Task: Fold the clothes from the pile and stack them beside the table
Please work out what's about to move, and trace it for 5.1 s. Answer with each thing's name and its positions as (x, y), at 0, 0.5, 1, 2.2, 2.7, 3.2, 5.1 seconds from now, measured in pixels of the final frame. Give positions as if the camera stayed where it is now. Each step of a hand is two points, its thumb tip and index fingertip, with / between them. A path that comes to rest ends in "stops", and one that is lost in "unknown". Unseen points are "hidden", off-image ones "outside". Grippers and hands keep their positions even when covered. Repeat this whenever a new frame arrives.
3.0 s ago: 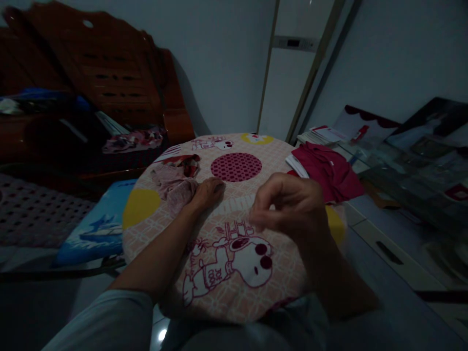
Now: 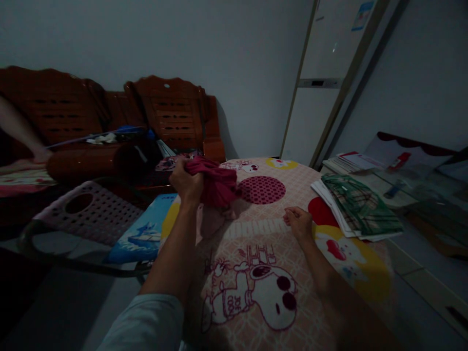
magenta garment: (212, 181) (201, 195) (191, 190) (165, 208) stops
green plaid garment: (361, 205) (361, 205) (361, 205) (278, 218) (223, 181) hidden (221, 206)
white garment: (331, 205) (331, 205) (331, 205) (331, 205) (331, 205) (354, 201) (206, 173)
left hand: (204, 171)/(199, 164) (226, 208)/(224, 191) (214, 193)/(214, 181) (259, 213)/(260, 217) (177, 141)/(182, 142) unknown
right hand: (286, 210)/(285, 212) (284, 211)/(282, 215) (297, 205)/(293, 207) (299, 205)/(294, 208) (328, 205)/(327, 199) (349, 207)/(351, 201) (307, 201)/(305, 206)

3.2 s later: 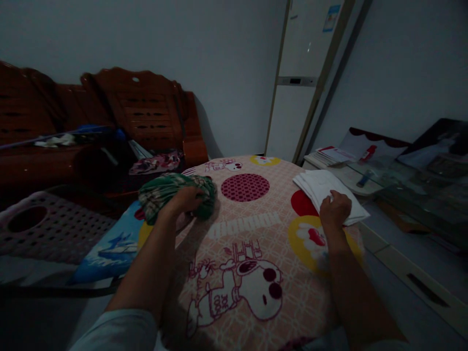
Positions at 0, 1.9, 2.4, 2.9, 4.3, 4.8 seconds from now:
white garment: (329, 192) (182, 174) (182, 185) stops
white garment: hidden (331, 197) (327, 194) (320, 189) (178, 178) (164, 180)
right hand: (327, 197)/(328, 192) (288, 196)/(287, 200) (337, 200)/(336, 199) (328, 190)/(327, 187) (289, 197)/(287, 202) (290, 196)/(289, 202)

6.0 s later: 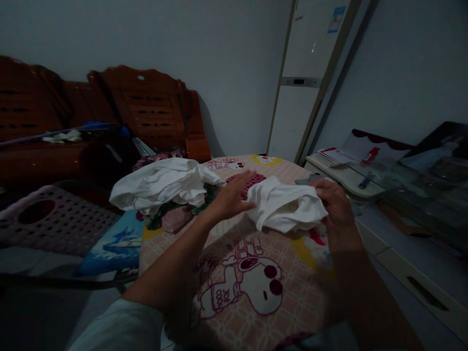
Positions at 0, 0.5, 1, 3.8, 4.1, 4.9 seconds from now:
white garment: (287, 205) (231, 192) (191, 182) (173, 180) stops
gray top with white sleeves: (307, 180) (307, 180) (307, 180) (258, 235) (264, 195) (265, 192)
right hand: (314, 191)/(313, 190) (297, 195)/(295, 199) (293, 200)/(292, 205) (276, 209)/(268, 211) (283, 173)/(279, 170) (272, 206)/(275, 194)

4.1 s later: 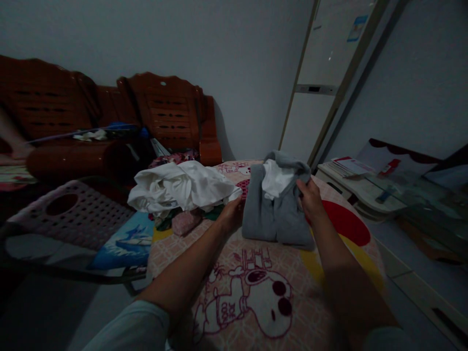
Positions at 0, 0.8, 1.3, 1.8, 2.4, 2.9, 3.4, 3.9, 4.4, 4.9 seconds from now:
gray top with white sleeves: (276, 205) (277, 201) (285, 225) (278, 230) (286, 230) (288, 230) (276, 226) stops
left hand: (246, 196)/(250, 202) (258, 212)/(262, 203) (250, 228)/(260, 230) (258, 219)/(261, 215) (257, 221)/(262, 219) (286, 219)/(285, 212) (228, 192)/(229, 184) (232, 195)/(227, 179) (233, 193)/(227, 181) (237, 193)/(229, 181)
right hand: (298, 184)/(294, 180) (283, 216)/(286, 203) (319, 218)/(309, 212) (285, 211)/(282, 205) (331, 212)/(337, 208) (330, 213)/(331, 210) (328, 214)/(331, 208) (330, 215)/(333, 206) (326, 218)/(333, 205) (317, 234)/(323, 240)

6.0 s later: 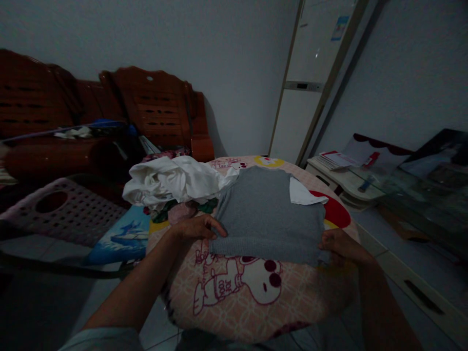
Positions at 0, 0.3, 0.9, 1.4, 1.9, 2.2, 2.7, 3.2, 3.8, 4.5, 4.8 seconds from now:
gray top with white sleeves: (269, 214) (268, 216) (272, 218) (269, 217) (269, 216) (267, 216) (279, 218) stops
left hand: (217, 242)/(225, 239) (242, 214)/(245, 210) (261, 219)/(263, 207) (259, 219)/(261, 207) (227, 187)/(223, 181) (230, 183)/(225, 184) (266, 188)/(266, 183) (256, 227)/(249, 218) (256, 220)/(246, 224) (266, 220)/(255, 224) (267, 227)/(254, 229)
right hand: (318, 244)/(327, 248) (307, 216)/(307, 222) (315, 180)/(317, 173) (274, 206)/(275, 198) (275, 207)/(276, 199) (276, 207)/(275, 200) (276, 207)/(275, 200) (277, 207)/(276, 200) (273, 186)/(272, 192) unknown

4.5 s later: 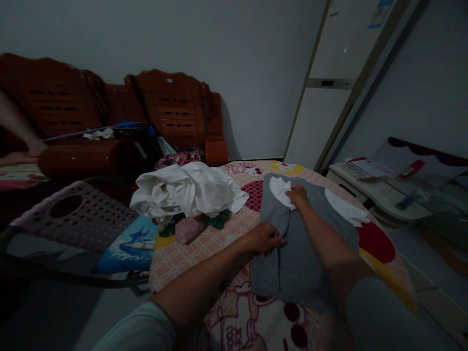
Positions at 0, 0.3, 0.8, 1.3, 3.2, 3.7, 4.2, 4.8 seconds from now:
left hand: (288, 243)/(273, 248) (290, 254)/(273, 253) (269, 243)/(253, 240) (280, 235)/(279, 225) (312, 274)/(335, 283) (314, 281)/(338, 290) (315, 280)/(324, 284) (297, 246)/(295, 250)

